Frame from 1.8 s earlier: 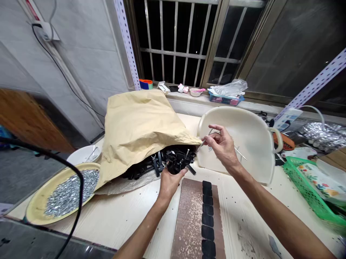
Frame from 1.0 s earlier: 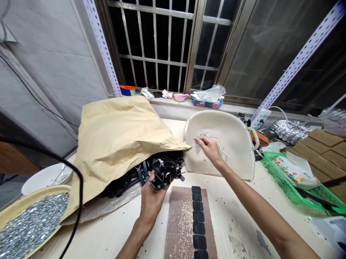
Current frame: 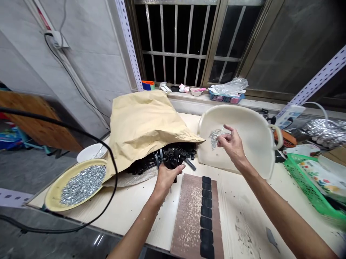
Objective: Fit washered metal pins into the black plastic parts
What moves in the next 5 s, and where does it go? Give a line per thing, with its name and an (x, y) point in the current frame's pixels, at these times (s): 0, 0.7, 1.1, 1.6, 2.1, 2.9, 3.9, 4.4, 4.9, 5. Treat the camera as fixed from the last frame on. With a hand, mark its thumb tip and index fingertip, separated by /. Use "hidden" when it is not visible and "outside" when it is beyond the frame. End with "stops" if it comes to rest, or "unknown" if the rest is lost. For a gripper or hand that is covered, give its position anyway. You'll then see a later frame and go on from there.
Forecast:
bunch of black plastic parts: (172, 160) (192, 168) (183, 163) (166, 156) (165, 157) (194, 172) (182, 171) (177, 164) (173, 171) (180, 171)
metal pin: (221, 132) (203, 162) hidden hidden hidden hidden hidden hidden hidden hidden
left hand: (185, 164)/(180, 164) (206, 179)/(200, 171) (195, 169)/(186, 160) (176, 158)/(169, 152) (176, 163)/(171, 158) (196, 180)/(194, 171) (193, 177)/(186, 168) (193, 176)/(186, 170) (173, 181)/(171, 171) (179, 180)/(178, 172)
right hand: (220, 136)/(226, 125) (203, 168)/(204, 155) (225, 144)/(222, 146) (213, 142)/(216, 142) (230, 143)/(231, 144) (205, 165)/(208, 169) (220, 179)/(214, 163) (208, 178)/(204, 159) (220, 188)/(214, 179) (224, 192)/(219, 185)

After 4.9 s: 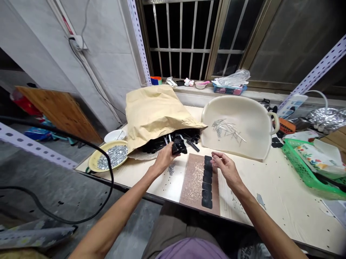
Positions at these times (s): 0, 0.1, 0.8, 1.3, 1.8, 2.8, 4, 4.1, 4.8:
black plastic part: hidden hidden (209, 168) (218, 178) (229, 189) (224, 181) (229, 178) stops
left hand: (179, 154)/(177, 147) (183, 155)/(183, 149) (204, 162)/(213, 153) (211, 199)/(227, 188) (174, 162)/(174, 163) (188, 160)/(188, 161) (195, 162)/(193, 161) stops
right hand: (215, 156)/(212, 153) (219, 159)/(216, 157) (213, 159)/(207, 160) unknown

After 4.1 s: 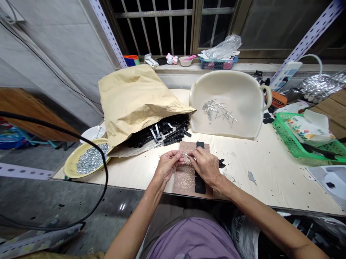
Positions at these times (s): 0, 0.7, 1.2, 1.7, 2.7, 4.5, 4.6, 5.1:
black plastic part: (221, 163) (220, 164) (229, 165) (232, 145) (231, 142) hidden hidden hidden
black plastic part: hidden hidden hidden hidden hidden hidden (170, 139) (171, 147)
left hand: (183, 153)/(182, 152) (183, 153)/(181, 153) (189, 154)/(189, 152) (189, 155)/(189, 151) (189, 154)/(189, 151) (162, 144)/(163, 146) (160, 141)/(160, 145) (164, 148)/(165, 153)
right hand: (190, 157)/(190, 156) (189, 156)/(189, 156) (198, 154)/(197, 154) (207, 148)/(205, 149) (206, 144)/(206, 145) (233, 190)/(224, 186) (217, 175)/(208, 171) (176, 152)/(169, 148)

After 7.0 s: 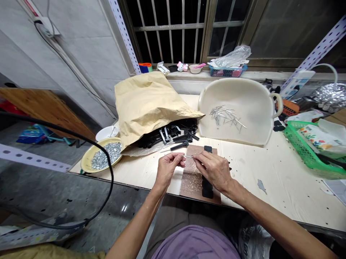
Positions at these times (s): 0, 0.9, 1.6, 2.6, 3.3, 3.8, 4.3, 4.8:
black plastic part: (229, 166) (231, 165) (235, 168) (242, 157) (240, 151) (242, 150) hidden hidden
black plastic part: (180, 146) (180, 146) (180, 146) (180, 146) (180, 146) (180, 146) (180, 145) (188, 148)
left hand: (183, 155)/(184, 154) (190, 154)/(190, 156) (196, 154)/(195, 158) (197, 156)/(196, 151) (196, 156)/(196, 152) (195, 156)/(196, 152) (178, 150)/(178, 147) (179, 155)/(181, 151)
right hand: (197, 160)/(194, 158) (199, 157)/(200, 158) (203, 159)/(202, 158) (215, 159)/(215, 161) (214, 155)/(214, 158) (215, 155)/(214, 157) unknown

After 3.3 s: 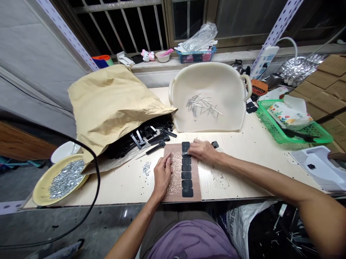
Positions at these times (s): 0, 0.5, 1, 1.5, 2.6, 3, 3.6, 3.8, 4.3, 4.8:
black plastic part: (156, 148) (156, 148) (156, 148) (163, 151) hidden hidden hidden (196, 163) (198, 161) (199, 158)
left hand: (170, 159)/(171, 154) (169, 159)/(171, 154) (150, 157)/(151, 153) (148, 165)/(151, 159) (141, 172)/(146, 171) (138, 168)/(141, 168) (146, 169)/(150, 167) (148, 168)/(152, 165) (151, 167)/(154, 166) (154, 165)/(157, 165)

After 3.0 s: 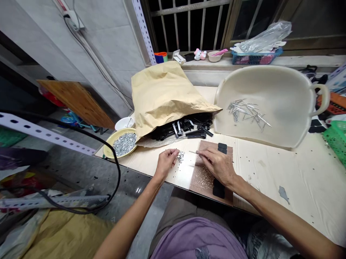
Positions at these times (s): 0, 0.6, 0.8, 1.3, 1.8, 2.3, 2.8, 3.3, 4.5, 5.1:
black plastic part: hidden hidden (236, 165) (238, 164) (241, 162) (239, 165) (244, 173) (266, 164) (258, 154) (262, 164)
left hand: (179, 151)/(180, 152) (191, 153)/(191, 153) (192, 153)/(194, 152) (195, 153)/(195, 153) (198, 152)/(198, 153) (199, 152)/(199, 153) (207, 156)/(203, 162) (215, 151)/(213, 147) (210, 152)/(212, 149) (210, 152)/(212, 150)
right hand: (201, 157)/(197, 154) (202, 157)/(200, 155) (203, 157)/(202, 156) (206, 156)/(205, 157) (206, 155)/(207, 156) (206, 155)/(207, 155) (212, 160)/(211, 160) (233, 149)/(231, 149) (228, 159)/(225, 161) (232, 165)/(230, 166)

